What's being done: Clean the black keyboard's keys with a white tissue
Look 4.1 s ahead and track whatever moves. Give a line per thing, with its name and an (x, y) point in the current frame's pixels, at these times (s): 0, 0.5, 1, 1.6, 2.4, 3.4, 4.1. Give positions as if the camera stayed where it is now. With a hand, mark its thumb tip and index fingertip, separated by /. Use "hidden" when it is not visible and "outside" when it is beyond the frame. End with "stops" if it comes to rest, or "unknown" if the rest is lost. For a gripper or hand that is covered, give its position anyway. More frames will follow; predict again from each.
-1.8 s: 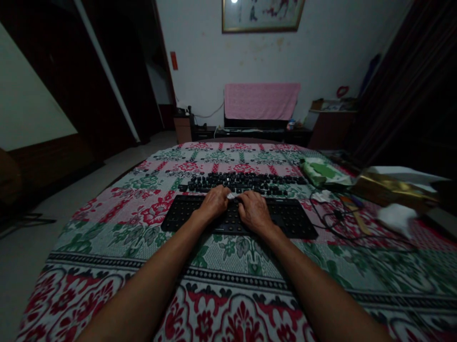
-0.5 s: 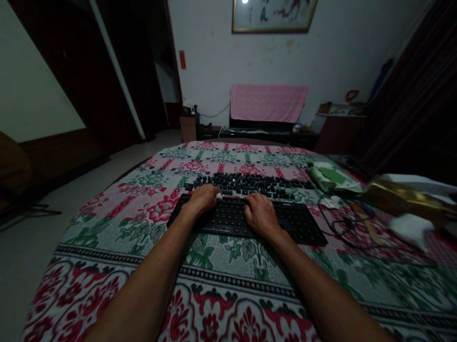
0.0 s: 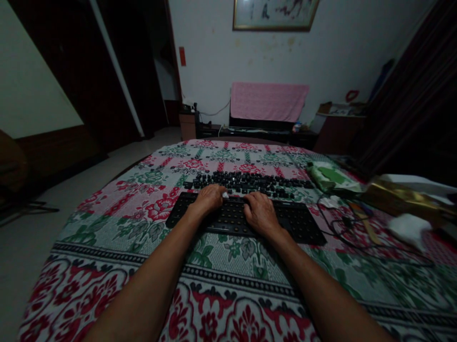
white tissue: (225, 196) (223, 196) (231, 199) stops
left hand: (219, 196)/(224, 195) (222, 198)/(221, 200) (228, 203)/(228, 202) (234, 202)/(231, 205) stops

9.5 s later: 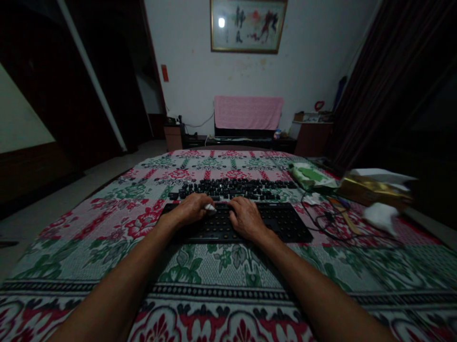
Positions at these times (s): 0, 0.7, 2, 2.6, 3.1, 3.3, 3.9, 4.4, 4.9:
white tissue: (211, 207) (206, 203) (219, 211) (219, 211) (218, 211) (219, 211) (216, 213) stops
left hand: (204, 211)/(213, 209) (203, 206)/(208, 204) (215, 214)/(222, 213) (213, 214)/(219, 214) (214, 215)/(219, 215) (215, 216)/(220, 217) (213, 218)/(214, 221) stops

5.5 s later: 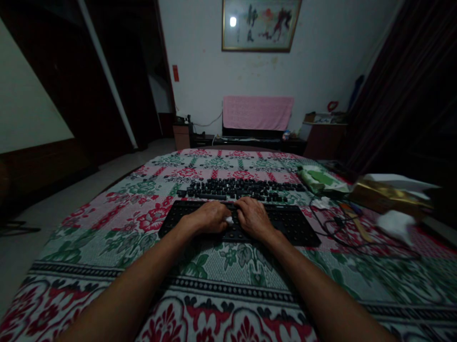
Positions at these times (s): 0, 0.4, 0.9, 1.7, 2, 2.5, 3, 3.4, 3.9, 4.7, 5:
white tissue: (229, 219) (230, 221) (231, 221) (216, 219) (214, 217) (213, 214) (218, 218) (209, 214) (219, 216) (237, 226) (225, 224)
left hand: (223, 223)/(223, 225) (226, 225)/(224, 226) (227, 224)/(225, 224) (213, 223)/(212, 226) (212, 222)/(210, 225) (211, 219)/(211, 221) (215, 221)/(215, 223) (208, 220)/(209, 221) (219, 222)/(219, 224) (234, 230)/(234, 231) (223, 228)/(221, 231)
right hand: (239, 211)/(234, 205) (240, 213)/(234, 206) (241, 217)/(235, 207) (241, 216)/(235, 207) (241, 217)/(235, 207) (241, 216)/(235, 207) (241, 217)/(235, 207) (241, 216)/(236, 207) (243, 217)/(236, 208) (246, 218)/(236, 208) (246, 219)/(237, 208)

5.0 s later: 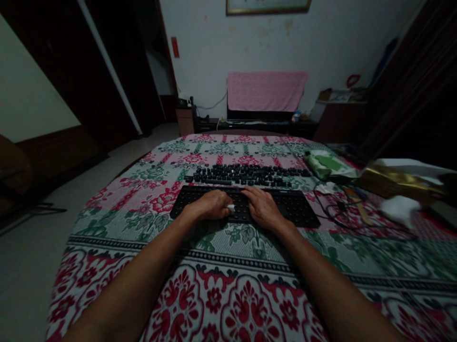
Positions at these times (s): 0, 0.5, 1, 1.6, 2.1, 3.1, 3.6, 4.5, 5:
white tissue: (231, 207) (224, 204) (227, 206) (229, 208) (228, 207) (239, 212) (238, 211) (227, 207) (215, 192)
left hand: (229, 211)/(227, 213) (223, 208)/(220, 210) (226, 212)/(223, 213) (227, 214)/(224, 216) (227, 212)/(224, 214) (237, 216)/(234, 219) (238, 216)/(235, 219) (227, 213)/(222, 214) (216, 199)/(218, 198)
right hand: (251, 203)/(242, 193) (251, 203)/(242, 193) (250, 203)/(242, 193) (250, 203)/(241, 193) (250, 202)/(241, 193) (252, 202)/(242, 193) (253, 202)/(242, 193) (241, 206)/(232, 198) (234, 211)/(232, 199)

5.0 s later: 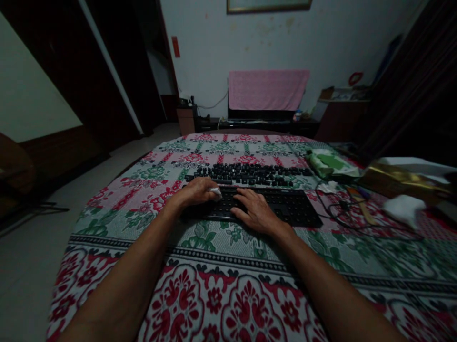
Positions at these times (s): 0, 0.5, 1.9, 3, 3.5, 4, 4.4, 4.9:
white tissue: (216, 192) (218, 193) (234, 196) (239, 187) (244, 195) (239, 196) (238, 200) (230, 191)
black keyboard: (245, 205) (243, 204) (258, 204) stops
left hand: (217, 198)/(219, 198) (219, 195)/(220, 196) (233, 198)/(233, 199) (241, 189)/(242, 185) (229, 188)/(233, 186) stops
right hand: (234, 210)/(233, 198) (236, 225)/(233, 199) (243, 211)/(244, 192) (243, 194)/(242, 186) (253, 194)/(248, 192) (244, 203)/(247, 202) (244, 200)/(242, 200) (233, 192)/(232, 195)

